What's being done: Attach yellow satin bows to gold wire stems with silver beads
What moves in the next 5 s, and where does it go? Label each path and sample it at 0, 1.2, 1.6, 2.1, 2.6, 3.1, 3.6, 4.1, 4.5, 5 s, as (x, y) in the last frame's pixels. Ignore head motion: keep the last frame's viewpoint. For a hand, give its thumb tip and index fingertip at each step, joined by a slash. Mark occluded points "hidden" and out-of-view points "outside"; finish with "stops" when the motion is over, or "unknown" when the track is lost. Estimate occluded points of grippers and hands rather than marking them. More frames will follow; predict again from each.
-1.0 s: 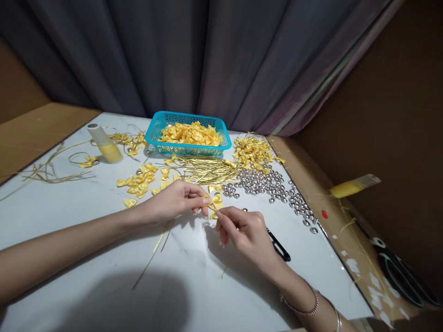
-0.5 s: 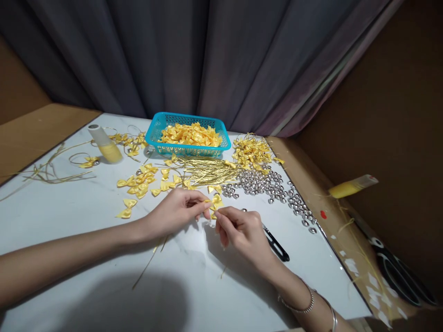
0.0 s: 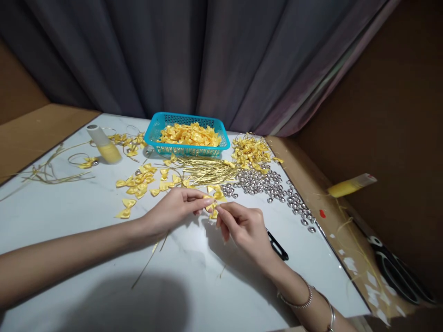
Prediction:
yellow satin bow: (210, 204) (215, 206) (217, 209) (216, 225) (217, 223) stops
left hand: (213, 202)/(211, 213) (206, 210)/(217, 210) (210, 212)/(217, 217) (215, 214)/(220, 217) (214, 218)/(212, 232) (218, 216)/(214, 233) (218, 216)/(217, 235) (219, 214)/(214, 230) (220, 216)/(219, 226) (215, 223)/(215, 228)
right hand: (219, 209)/(218, 229) (219, 211)/(222, 228) (223, 207)/(227, 215) (218, 211)/(227, 195) (222, 203)/(237, 195) (216, 200)/(216, 229) (214, 203)/(217, 229) (216, 202)/(215, 222) (212, 204)/(221, 220) (211, 202)/(223, 215)

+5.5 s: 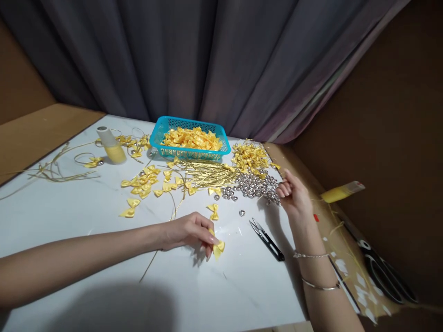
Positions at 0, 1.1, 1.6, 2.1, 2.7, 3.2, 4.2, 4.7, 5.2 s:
silver bead: (242, 213) (242, 213) (242, 213) (242, 213) (242, 213) (242, 213) (232, 214) (221, 219) (221, 219)
sewing needle with yellow thread: (282, 175) (249, 213) (245, 214) (245, 214) (244, 214) (243, 214) (235, 218) (223, 222) hidden
right hand: (284, 168)/(293, 184) (253, 218)/(259, 220) (247, 217)/(252, 217) (249, 217)/(255, 215) (248, 217)/(255, 215) (243, 216)/(251, 214) (235, 222)/(236, 211) (224, 224)/(221, 217) (225, 223)/(220, 221)

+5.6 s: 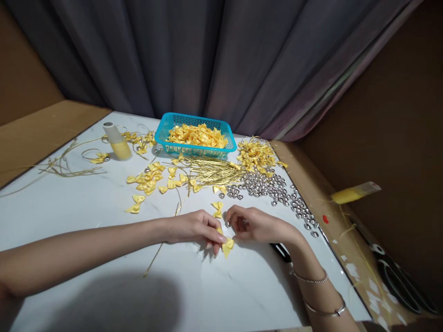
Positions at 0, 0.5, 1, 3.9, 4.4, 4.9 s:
yellow satin bow: (226, 243) (226, 244) (226, 243) (226, 221) (223, 214) (223, 213)
silver bead: (228, 224) (233, 233) hidden (225, 222) (221, 218) (220, 219)
left hand: (228, 242)/(217, 244) (229, 242)/(218, 245) (229, 241)/(217, 244) (223, 223)/(227, 225) (220, 215)/(226, 216) (221, 214)/(226, 218)
right hand: (237, 239)/(227, 224) (236, 237)/(236, 232) (242, 241)/(238, 236) unknown

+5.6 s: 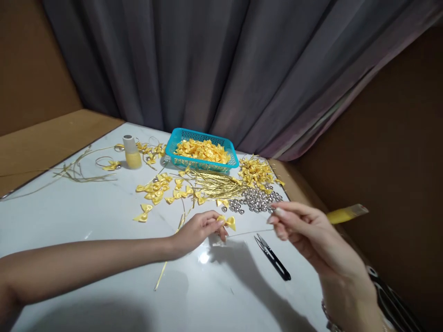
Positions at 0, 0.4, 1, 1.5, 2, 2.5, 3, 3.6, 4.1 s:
sewing needle with yellow thread: (271, 207) (225, 221) stops
left hand: (225, 219)/(224, 231) (222, 213)/(217, 224) (220, 214)/(216, 225) (221, 214)/(216, 225) (221, 215)/(217, 225) (220, 214)/(216, 225) (221, 215)/(216, 226) (218, 218)/(217, 227) (215, 221)/(222, 227)
right hand: (276, 215)/(272, 209) (225, 223)/(224, 231) (224, 224)/(224, 234) (225, 225)/(225, 236) (225, 225)/(225, 236) (226, 225)/(226, 236) (226, 226)/(226, 237) (225, 225)/(223, 236) (225, 226)/(224, 234)

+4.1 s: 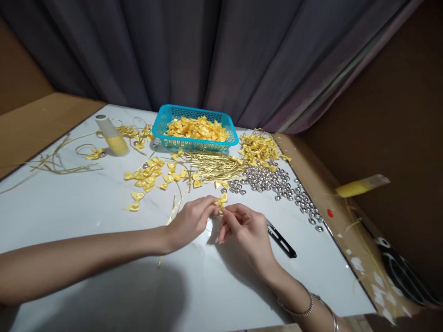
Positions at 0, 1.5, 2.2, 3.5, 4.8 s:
yellow satin bow: (221, 200) (221, 201) (222, 198) (221, 198) (233, 226)
left hand: (211, 205)/(219, 211) (212, 205)/(220, 208) (214, 204)/(219, 205) (212, 202)/(218, 202) (223, 223)/(227, 230)
right hand: (222, 210)/(221, 219) (223, 208)/(225, 221) (223, 203)/(222, 209) (219, 213)/(220, 225) (229, 205)/(233, 238)

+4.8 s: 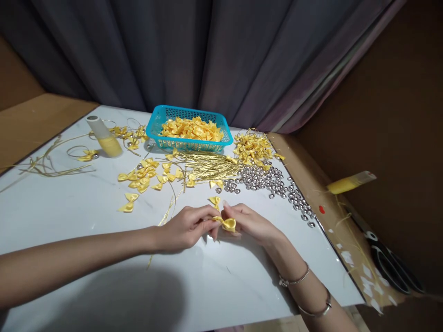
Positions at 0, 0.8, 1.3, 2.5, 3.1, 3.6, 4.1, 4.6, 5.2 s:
yellow satin bow: (226, 223) (230, 220) (232, 221) (231, 199) (227, 193) (229, 189) (221, 180) (215, 164) (220, 172)
silver bead: hidden hidden (208, 230) (206, 227) hidden hidden (209, 203) (219, 192) (218, 190)
sewing needle with yellow thread: hidden hidden hidden (241, 187) (260, 182) (269, 180) (259, 181) (255, 179) (227, 198)
left hand: (216, 221)/(220, 228) (223, 217)/(227, 226) (226, 218)/(227, 228) (220, 202)/(225, 214) (222, 193)/(220, 211) (220, 192)/(221, 213) (206, 179)/(209, 184) (204, 165)/(205, 176) (208, 172)/(211, 187)
right hand: (221, 203)/(226, 236) (226, 201)/(224, 229) (225, 208)/(229, 223) (242, 185)/(244, 193) (263, 176)/(263, 179) (273, 171)/(278, 184) (261, 178)/(262, 187) (258, 178)/(254, 191) (231, 198)/(238, 199)

